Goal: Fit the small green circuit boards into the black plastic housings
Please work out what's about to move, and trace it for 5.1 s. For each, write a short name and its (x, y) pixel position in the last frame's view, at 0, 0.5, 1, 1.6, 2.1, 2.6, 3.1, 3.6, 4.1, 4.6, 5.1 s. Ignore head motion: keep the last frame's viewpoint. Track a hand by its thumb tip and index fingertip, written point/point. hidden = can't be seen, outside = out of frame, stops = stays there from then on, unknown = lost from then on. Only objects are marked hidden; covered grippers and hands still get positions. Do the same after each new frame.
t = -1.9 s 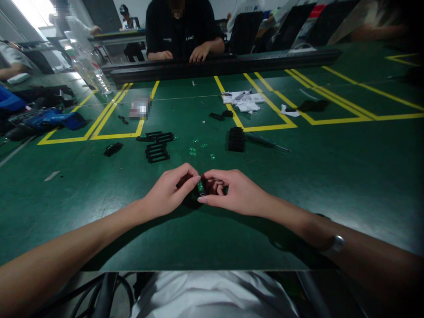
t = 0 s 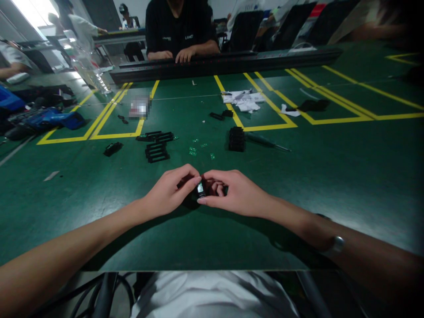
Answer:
left hand: (200, 181)/(198, 184) (201, 180)/(198, 184) (200, 181)/(197, 184) (199, 184)/(197, 185) (204, 196)/(199, 184) (203, 196)/(202, 181) stops
right hand: (200, 203)/(201, 190) (200, 203)/(202, 191) (200, 204)/(202, 190) (202, 206)/(199, 188) (203, 201)/(198, 183) stops

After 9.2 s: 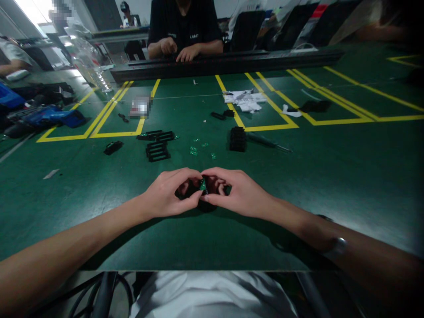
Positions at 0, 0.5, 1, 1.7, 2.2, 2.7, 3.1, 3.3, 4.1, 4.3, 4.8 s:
left hand: (199, 193)/(201, 180) (198, 194)/(201, 181) (198, 193)/(201, 180) (198, 193)/(201, 180) (199, 194)/(201, 180) (199, 194)/(201, 180) (199, 193)/(202, 180) (199, 194)/(201, 180) (203, 197)/(203, 175) (204, 198)/(204, 172) (204, 196)/(205, 172)
right hand: (205, 198)/(200, 180) (204, 198)/(199, 180) (204, 198)/(199, 180) (204, 199)/(199, 181) (204, 198)/(199, 181) (205, 198)/(200, 181) (205, 198)/(200, 181) (205, 198)/(200, 181) (206, 196)/(199, 176) (206, 195)/(200, 172) (206, 197)/(199, 171)

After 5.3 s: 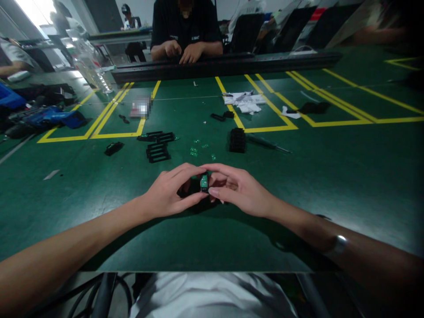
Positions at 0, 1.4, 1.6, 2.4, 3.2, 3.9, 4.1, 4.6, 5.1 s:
left hand: (203, 198)/(207, 173) (205, 201)/(209, 181) stops
right hand: (209, 192)/(200, 171) (204, 191)/(210, 194) (203, 191)/(210, 194) (203, 190)/(211, 193) (203, 189)/(210, 192) stops

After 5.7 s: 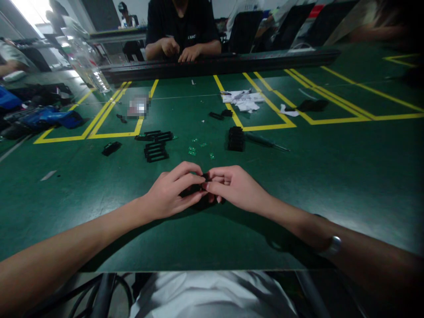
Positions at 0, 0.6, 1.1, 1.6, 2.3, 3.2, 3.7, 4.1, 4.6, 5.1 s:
right hand: (204, 187)/(206, 191) (205, 188)/(204, 191) (205, 183)/(208, 193) (205, 181)/(210, 193) (204, 183)/(208, 193) (204, 183)/(209, 192) (205, 183)/(209, 191) (205, 184)/(208, 191) (205, 183)/(208, 192) (203, 177)/(207, 192)

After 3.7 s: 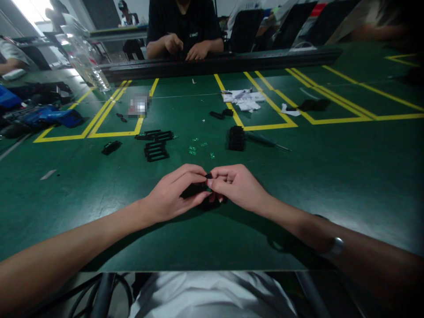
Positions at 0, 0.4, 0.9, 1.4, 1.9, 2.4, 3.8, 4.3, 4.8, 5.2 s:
small green circuit board: (209, 188) (209, 188) (208, 188) (207, 186) (204, 184) (204, 184) (206, 180) (206, 183) (207, 185) (205, 182)
left hand: (206, 195)/(211, 183) (206, 195)/(210, 183) (206, 195)/(210, 182) (202, 194)/(208, 181) (199, 189)/(208, 177) (196, 187)/(206, 175) (197, 187)/(207, 177) (200, 189)/(207, 178) (203, 195)/(209, 173) (201, 191)/(198, 182)
right hand: (205, 183)/(209, 191) (206, 183)/(209, 191) (205, 183)/(209, 192) (203, 177)/(207, 191) (203, 173)/(206, 187) (202, 178)/(205, 186) (206, 172)/(206, 180) (206, 175)/(202, 180) (206, 187)/(201, 186) (205, 187)/(199, 180)

